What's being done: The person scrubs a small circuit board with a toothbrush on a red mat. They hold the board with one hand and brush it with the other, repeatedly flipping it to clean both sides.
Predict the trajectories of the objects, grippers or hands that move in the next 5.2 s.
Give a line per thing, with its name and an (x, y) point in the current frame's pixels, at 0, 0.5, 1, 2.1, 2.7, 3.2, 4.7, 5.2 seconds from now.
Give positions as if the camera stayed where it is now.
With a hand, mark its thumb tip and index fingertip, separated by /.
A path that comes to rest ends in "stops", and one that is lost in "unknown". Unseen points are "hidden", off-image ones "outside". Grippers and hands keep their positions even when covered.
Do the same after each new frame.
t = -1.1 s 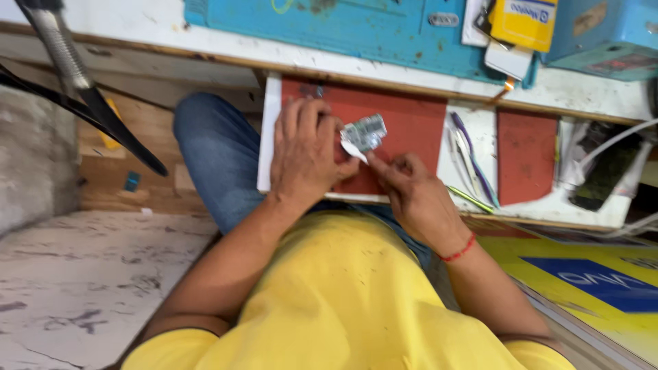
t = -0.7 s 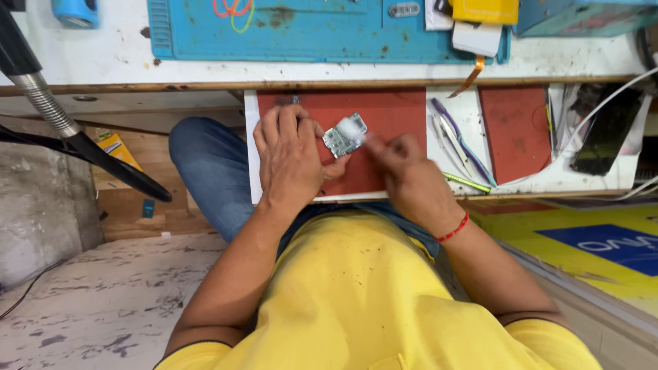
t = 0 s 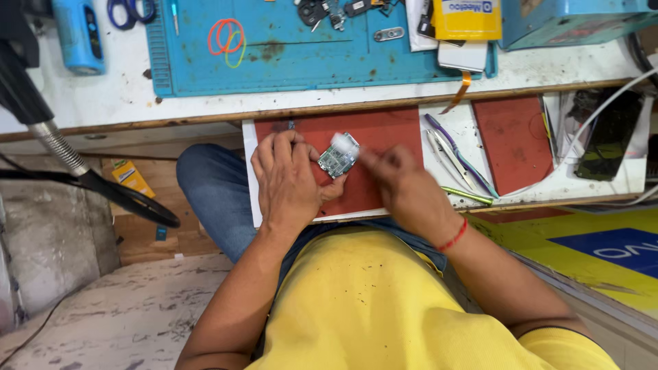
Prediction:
white-headed toothbrush: (351, 149) (340, 157) (339, 154) (338, 158) (322, 163) (337, 164) (350, 146) (334, 161)
right hand: (381, 178)/(361, 152) (383, 182)/(358, 152) (373, 177)/(353, 150) (385, 181)/(355, 153) (369, 187)/(339, 161) (387, 180)/(357, 155) (381, 177)/(357, 152) (364, 180)/(340, 157)

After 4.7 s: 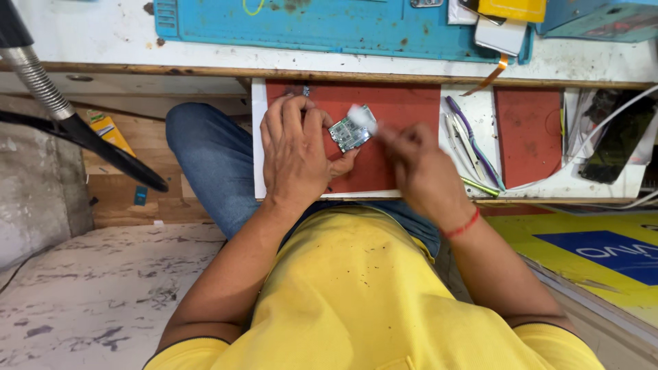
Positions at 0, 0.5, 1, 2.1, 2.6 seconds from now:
white-headed toothbrush: (367, 122) (349, 136) (369, 123) (372, 119) (351, 133)
right hand: (395, 160)/(374, 130) (378, 161)/(357, 132) (403, 162)/(380, 133) (405, 150)/(379, 116) (401, 162)/(373, 130)

